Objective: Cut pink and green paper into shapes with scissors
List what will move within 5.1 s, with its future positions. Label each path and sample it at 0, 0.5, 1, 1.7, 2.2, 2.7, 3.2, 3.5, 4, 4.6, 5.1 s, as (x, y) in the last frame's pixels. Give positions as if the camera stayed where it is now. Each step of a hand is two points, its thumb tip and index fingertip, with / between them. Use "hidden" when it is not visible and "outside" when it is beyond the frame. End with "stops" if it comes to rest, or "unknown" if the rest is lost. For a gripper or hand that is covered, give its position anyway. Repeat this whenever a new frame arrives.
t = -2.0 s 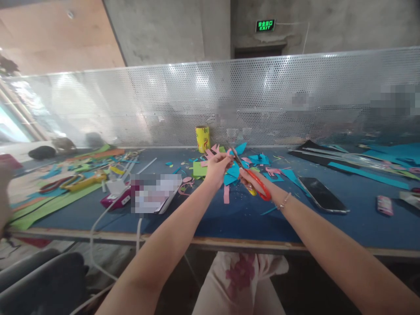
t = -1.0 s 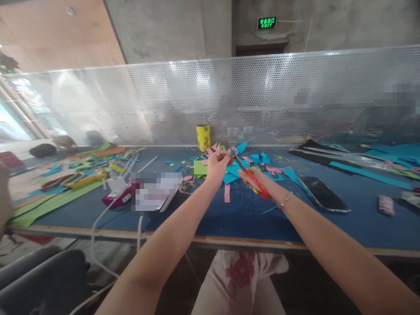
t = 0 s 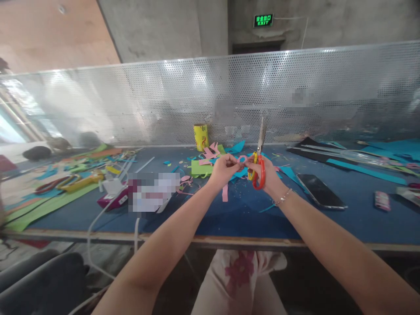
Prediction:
left hand: (244, 164)/(237, 165) (243, 166)/(237, 168) (241, 164)/(235, 164) (244, 164)/(240, 164) (244, 164)/(241, 164) (243, 164)/(240, 164) (244, 164)/(239, 164) (244, 164)/(240, 165) (240, 163)/(236, 162) (244, 170)/(240, 166) (245, 170)/(244, 159)

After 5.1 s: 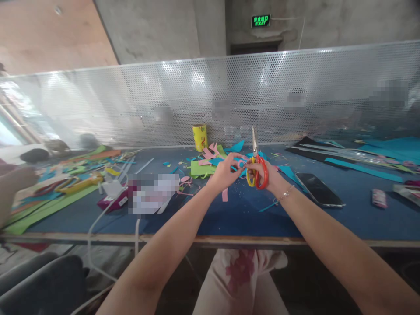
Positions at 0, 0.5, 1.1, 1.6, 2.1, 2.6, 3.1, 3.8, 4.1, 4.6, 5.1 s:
red and yellow handled scissors: (255, 157) (254, 159) (244, 169) (245, 169) (244, 169) (244, 169) (244, 169) (248, 167) (255, 158) (256, 158) (258, 157)
small pink and blue paper circle: (241, 163) (233, 155) (226, 151) (229, 152) (228, 152) (228, 151) (228, 151) (228, 154) (240, 159) (241, 161) (243, 165)
left hand: (244, 170)/(243, 159) (235, 158)/(233, 159) (231, 153)/(229, 157) (233, 155)/(230, 159) (232, 155)/(230, 159) (229, 154)/(229, 157) (229, 152)/(228, 157) (229, 156)/(227, 160) (242, 163)/(238, 164) (242, 166)/(237, 166) (243, 168)/(239, 170)
right hand: (243, 165)/(248, 164) (241, 164)/(248, 165) (234, 172)/(243, 176) (235, 171)/(243, 177) (234, 171)/(243, 176) (233, 172)/(243, 177) (233, 173)/(242, 178) (237, 170)/(243, 173) (241, 164)/(246, 163) (242, 165)/(247, 163) (245, 165)/(250, 164)

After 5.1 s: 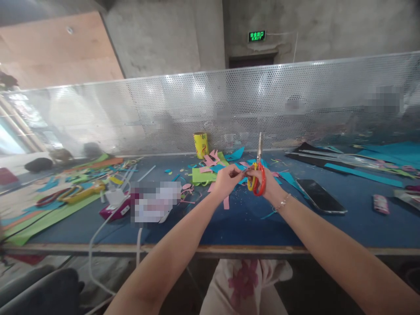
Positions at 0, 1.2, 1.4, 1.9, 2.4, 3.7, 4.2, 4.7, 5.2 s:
red and yellow handled scissors: (259, 164) (259, 163) (258, 163) (255, 164) (255, 164) (246, 176) stops
small pink and blue paper circle: (244, 171) (241, 166) (242, 167) (241, 169) (242, 169) (229, 160) stops
left hand: (244, 175)/(240, 177) (243, 171)/(238, 171) (243, 171)/(239, 172) (243, 174)/(239, 173) (244, 173)/(240, 174) (231, 161)/(228, 162) stops
right hand: (246, 172)/(251, 171) (245, 170)/(250, 169) (244, 171)/(249, 169) (243, 174)/(247, 171) (243, 174)/(247, 172) (236, 181)/(244, 184) (236, 180)/(245, 185) stops

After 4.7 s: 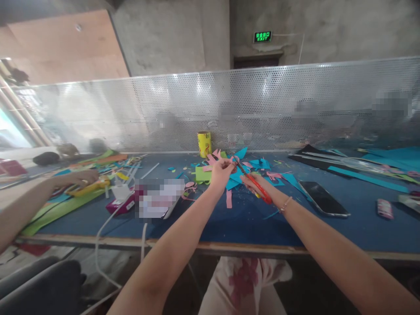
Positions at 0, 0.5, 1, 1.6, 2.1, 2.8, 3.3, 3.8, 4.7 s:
red and yellow handled scissors: (248, 177) (248, 175) (247, 174) (248, 173) (265, 163) (259, 165) stops
small pink and blue paper circle: (235, 160) (234, 160) (234, 159) (234, 159) (243, 166) stops
left hand: (236, 163)/(233, 164) (237, 162)/(233, 164) (237, 162)/(233, 163) (237, 161)/(232, 163) (244, 169)/(239, 170) stops
right hand: (238, 178)/(247, 185) (239, 177)/(246, 185) (242, 175)/(246, 186) (242, 173)/(246, 184) (249, 168)/(256, 167) (248, 171)/(253, 167) (249, 172)/(252, 166) (249, 172)/(252, 167) (246, 172)/(250, 171)

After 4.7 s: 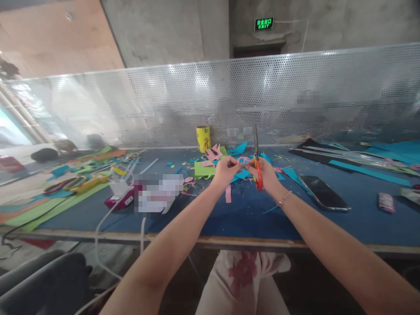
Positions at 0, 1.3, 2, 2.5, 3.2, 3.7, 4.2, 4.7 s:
red and yellow handled scissors: (257, 159) (261, 157) (253, 164) (248, 169) stops
small pink and blue paper circle: (241, 161) (243, 161) (233, 153) stops
left hand: (244, 163)/(237, 167) (246, 164)/(238, 167) (236, 156)/(230, 157) stops

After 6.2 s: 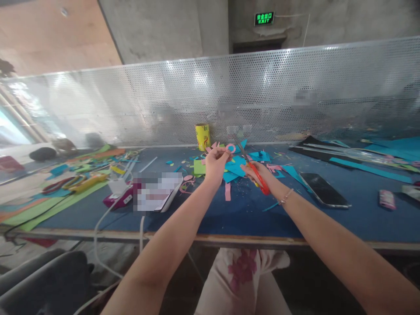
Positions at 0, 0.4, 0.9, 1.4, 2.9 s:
red and yellow handled scissors: (251, 165) (260, 154) (261, 154) (262, 155) hidden
small pink and blue paper circle: (231, 149) (243, 157) (245, 161) (244, 158) (230, 149)
left hand: (231, 151)/(228, 152) (243, 160)/(239, 160) (245, 163)/(241, 164) (243, 160)/(239, 163) (232, 152)/(229, 153)
right hand: (240, 168)/(246, 173) (245, 161)/(248, 162) (244, 162)/(252, 161) (246, 160)/(254, 161) unknown

